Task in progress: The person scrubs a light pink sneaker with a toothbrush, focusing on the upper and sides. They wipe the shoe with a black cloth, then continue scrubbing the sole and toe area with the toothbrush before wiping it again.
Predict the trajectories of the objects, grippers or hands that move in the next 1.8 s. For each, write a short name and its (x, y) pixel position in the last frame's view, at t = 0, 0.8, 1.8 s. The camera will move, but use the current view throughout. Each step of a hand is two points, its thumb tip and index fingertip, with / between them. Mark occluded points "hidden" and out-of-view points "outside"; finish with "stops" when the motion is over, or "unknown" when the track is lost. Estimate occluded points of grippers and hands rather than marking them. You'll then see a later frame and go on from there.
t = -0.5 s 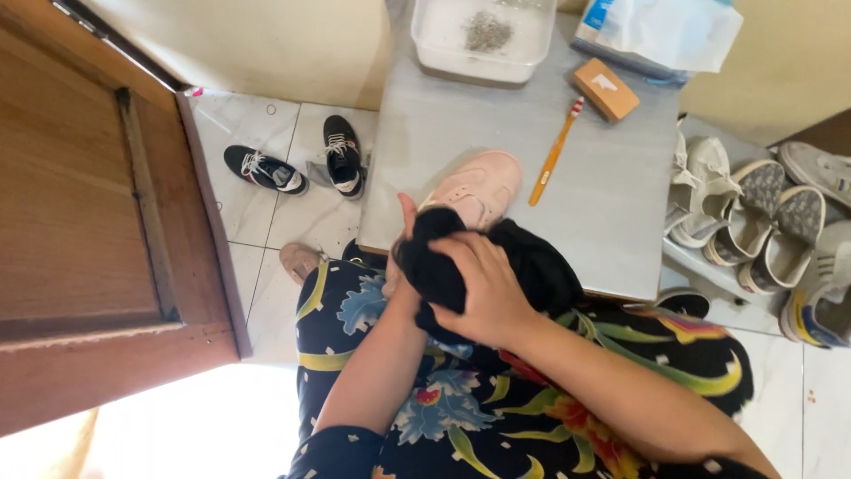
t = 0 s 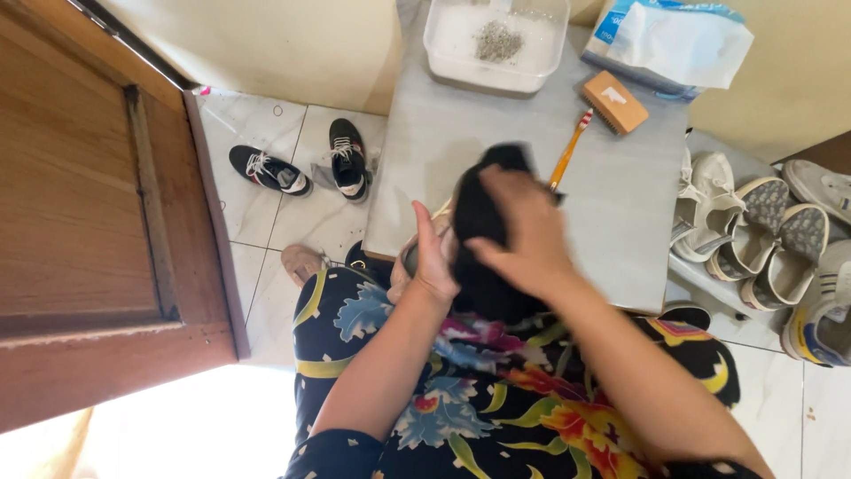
black cloth: (495, 239) (460, 350) (448, 342)
light pink sneaker: (444, 229) (469, 229) (465, 226)
right hand: (464, 246)/(480, 176) (457, 351)/(426, 305) (454, 336)/(427, 301)

